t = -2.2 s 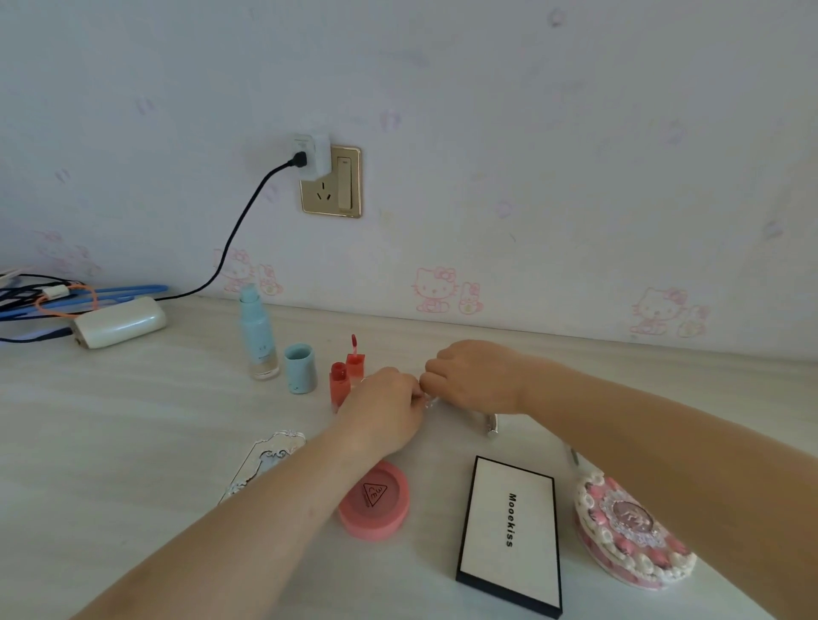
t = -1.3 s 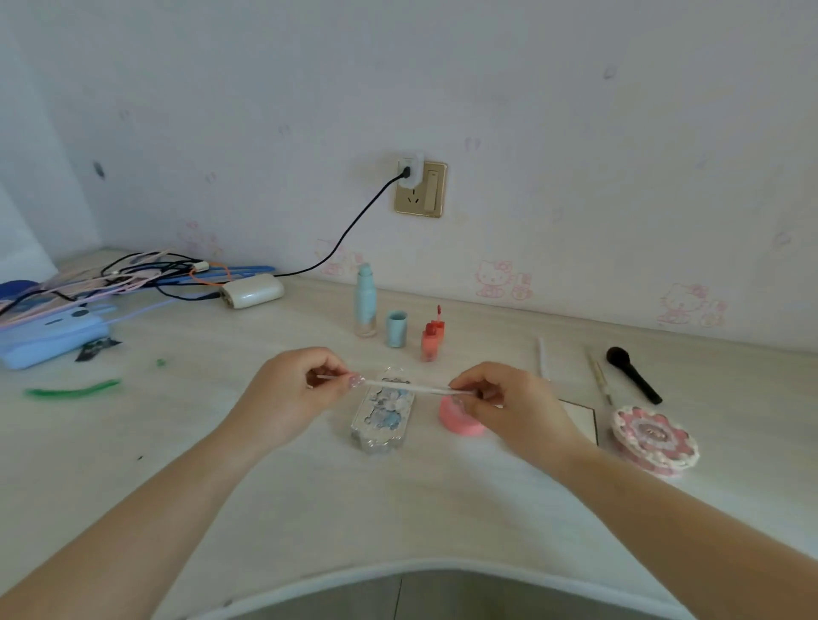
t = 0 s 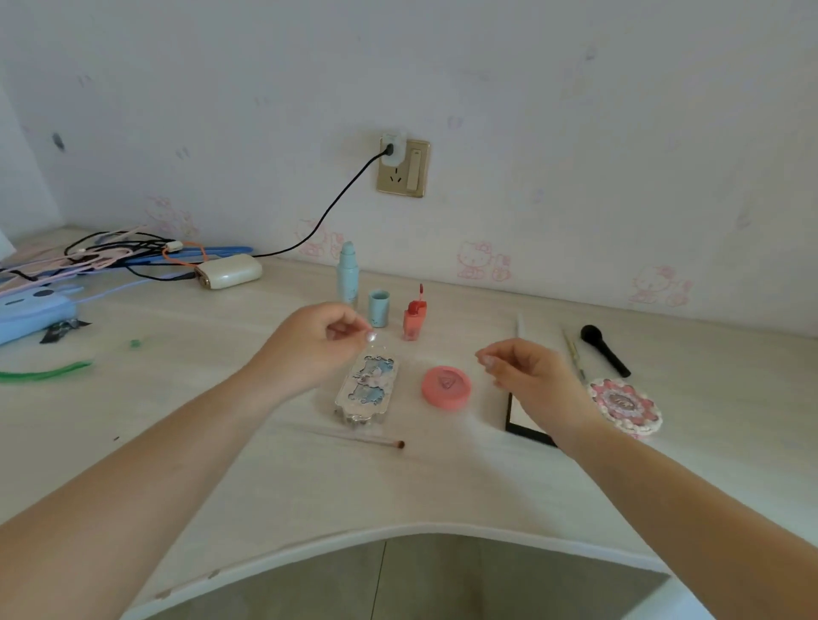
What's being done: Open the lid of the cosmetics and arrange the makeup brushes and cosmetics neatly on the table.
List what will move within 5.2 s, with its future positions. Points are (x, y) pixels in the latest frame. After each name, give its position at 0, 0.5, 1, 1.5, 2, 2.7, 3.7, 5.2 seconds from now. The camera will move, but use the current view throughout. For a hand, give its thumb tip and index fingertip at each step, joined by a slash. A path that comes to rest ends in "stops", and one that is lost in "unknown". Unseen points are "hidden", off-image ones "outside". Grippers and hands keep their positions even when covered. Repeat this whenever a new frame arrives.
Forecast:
silver makeup pen: (520, 326) (520, 326) (528, 336) (522, 309) (515, 308) (393, 384) (322, 428) (302, 450)
silver pen cap: hidden hidden hidden hidden (565, 292) (465, 368) (397, 417) (384, 458)
left hand: (374, 336)/(373, 338) (536, 332)/(512, 332) (526, 336)/(508, 333) (530, 309)/(520, 299) (513, 322)/(501, 313) (393, 386)/(391, 380) (307, 421)/(319, 423) (298, 457)/(302, 433)
right hand: (481, 359)/(474, 361) (569, 323)/(552, 317) (532, 343)/(519, 326) (524, 330)/(524, 319) (548, 292)/(542, 299) (446, 385)/(458, 366) (383, 431)/(374, 420) (377, 467)/(380, 442)

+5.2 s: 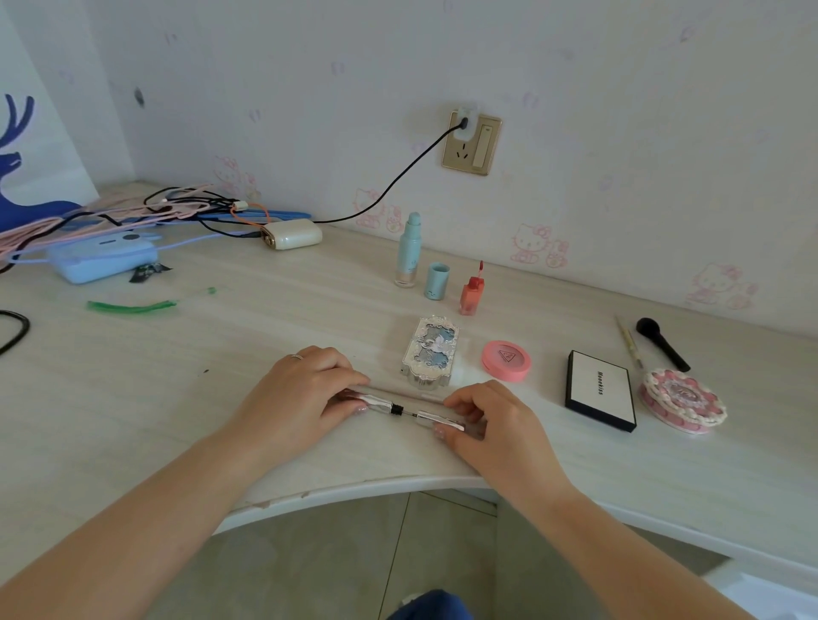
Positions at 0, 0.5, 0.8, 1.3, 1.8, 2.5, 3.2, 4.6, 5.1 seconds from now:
slim yellow makeup pencil: (629, 343) (629, 343) (629, 343) (629, 343) (618, 349) (636, 298) (536, 350) (361, 418) (358, 421)
clear pencil cap: hidden hidden hidden hidden hidden (687, 302) (617, 356) (460, 444) (469, 443)
left hand: (364, 408)/(364, 388) (373, 407)/(374, 391) (459, 367)/(453, 358) (635, 342)/(618, 333) (627, 340)/(604, 334) (605, 293)/(600, 293) (498, 348)/(501, 355) (327, 418)/(350, 397) (333, 423)/(351, 405)
right hand: (437, 427)/(441, 403) (453, 418)/(455, 398) (541, 387)/(546, 370) (698, 329)/(672, 319) (629, 338)/(608, 329) (657, 309)/(654, 305) (573, 364)/(580, 356) (470, 446)/(463, 439) (479, 450)/(482, 435)

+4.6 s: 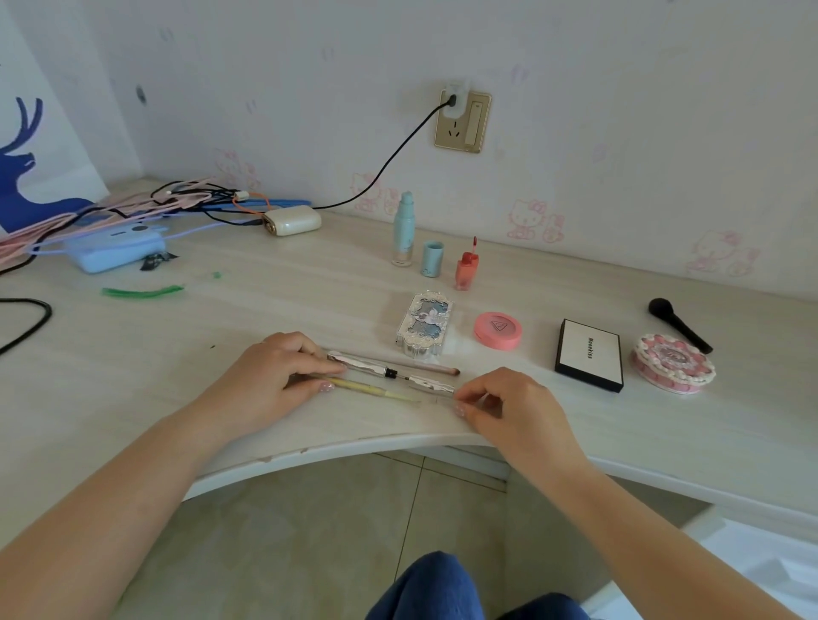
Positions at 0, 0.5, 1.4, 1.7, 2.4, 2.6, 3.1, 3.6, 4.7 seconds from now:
black powder brush: (680, 325) (680, 325) (680, 325) (680, 325) (686, 294) (694, 263) (582, 267) (402, 355) (351, 407)
left hand: (326, 386)/(347, 367) (331, 390)/(345, 370) (559, 301)/(570, 285) (655, 311)/(656, 301) (695, 305)/(684, 318) (699, 277)/(691, 284) (557, 278)/(562, 270) (378, 360)/(391, 344) (318, 409)/(328, 390)
right hand: (460, 407)/(453, 401) (469, 411)/(469, 396) (687, 327)/(687, 319) (730, 328)/(727, 322) (690, 309)/(679, 307) (686, 288)/(690, 284) (594, 272)/(611, 222) (435, 375)/(432, 357) (396, 424)/(392, 402)

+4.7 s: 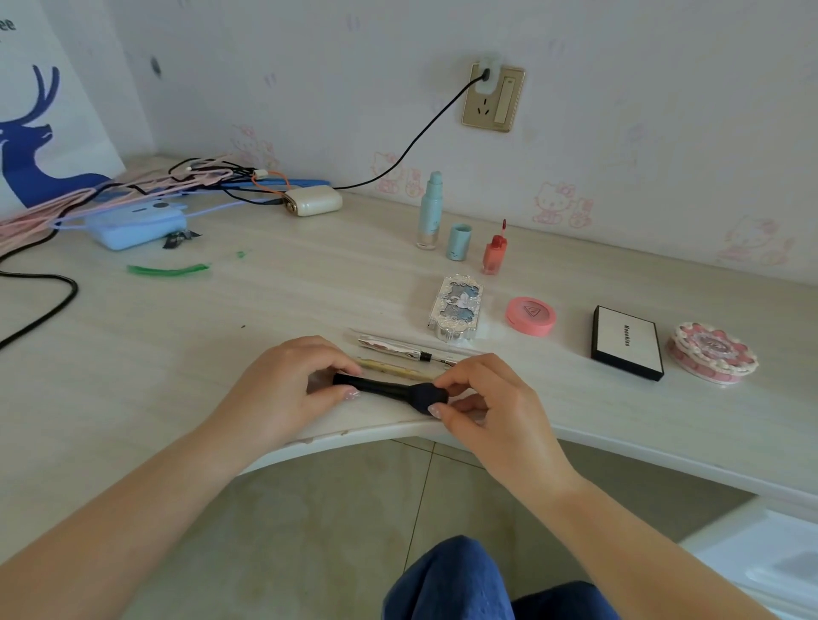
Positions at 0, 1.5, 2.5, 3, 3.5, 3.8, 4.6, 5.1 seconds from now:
black powder brush: (391, 390) (432, 376) stops
ornate white eyeshadow palette: (456, 307) (447, 298) (526, 170) (638, 235) (611, 245) (589, 257) (573, 270) (599, 256)
left hand: (354, 391)/(365, 372) (468, 323)/(435, 281) (525, 162)/(544, 175) (620, 210)/(648, 220) (575, 239)/(568, 233) (571, 248)/(535, 230) (547, 259)/(525, 231) (545, 309)/(515, 244)
right hand: (435, 408)/(432, 385) (457, 308)/(437, 270) (539, 170)/(532, 204) (643, 196)/(631, 251) (656, 214)/(635, 244) (623, 228)/(601, 256) (601, 239)/(596, 265) (574, 268)/(565, 251)

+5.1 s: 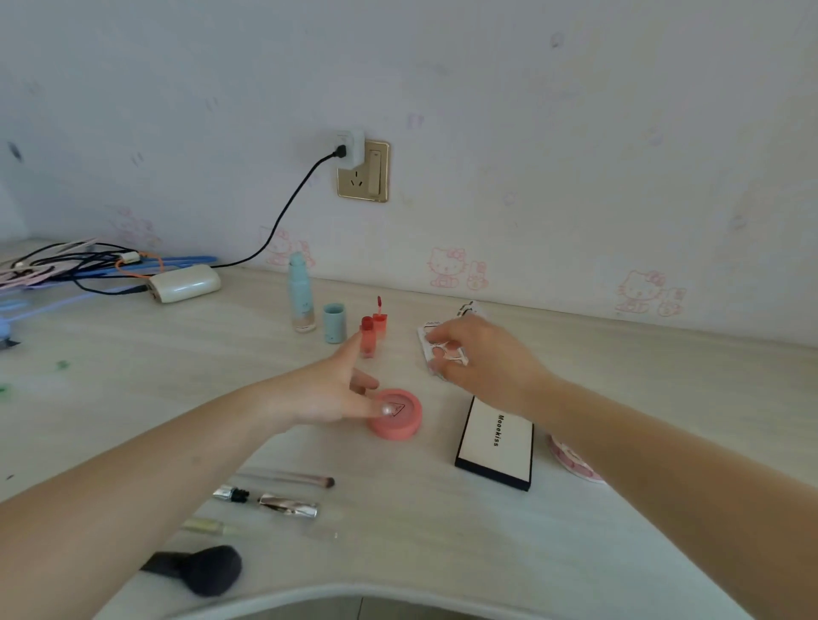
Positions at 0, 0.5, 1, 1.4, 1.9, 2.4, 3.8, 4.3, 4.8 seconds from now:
round pink blush compact: (395, 413) (394, 406) (434, 358) (494, 368) (566, 353) (609, 319) (566, 367) stops
black and white rectangular compact: (497, 442) (497, 442) (497, 442) (497, 442) (497, 442) (497, 442) (497, 442) (497, 442) (491, 423)
left hand: (399, 411)/(376, 330) (400, 432)/(381, 330) (446, 376)/(438, 321) (517, 393)/(512, 338) (569, 377)/(542, 318) (588, 341)/(578, 311) (532, 367)/(535, 348) (483, 422)/(449, 386) (503, 448)/(511, 432)
right hand: (429, 359)/(425, 337) (396, 427)/(387, 401) (446, 359)/(427, 345) (508, 355)/(490, 380) (623, 344)/(582, 345) (672, 304)/(640, 301) (652, 353)/(627, 348) (535, 398)/(518, 376) (506, 430)/(508, 392)

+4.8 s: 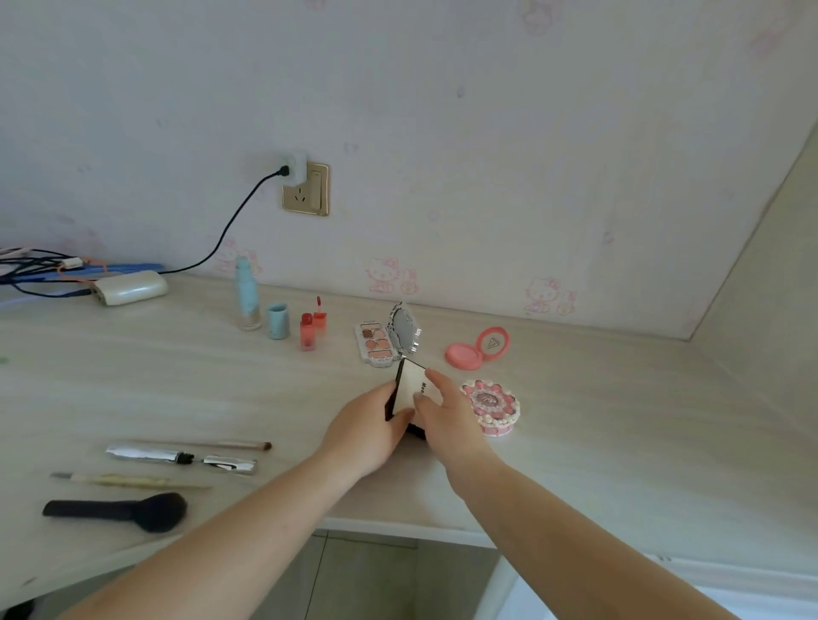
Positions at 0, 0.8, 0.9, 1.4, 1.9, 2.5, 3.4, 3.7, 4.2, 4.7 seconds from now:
black and white rectangular compact: (408, 394) (388, 380) (383, 381) (368, 389) (373, 387) (353, 395) stops
left hand: (412, 407)/(421, 398) (382, 372)/(404, 355) (376, 370)/(398, 354) (347, 383)/(378, 371) (324, 405)/(345, 382) (309, 386)/(313, 387) (324, 387)/(316, 383) (350, 365)/(347, 334) (492, 412)/(462, 372) (491, 394)/(464, 368)
right hand: (415, 394)/(421, 367) (384, 361)/(382, 351) (375, 362)/(370, 359) (362, 368)/(359, 386) (414, 358)/(388, 355) (396, 376)/(375, 371) (404, 387)/(393, 392) (452, 352)/(443, 333) (492, 401)/(493, 369) (466, 410)/(482, 368)

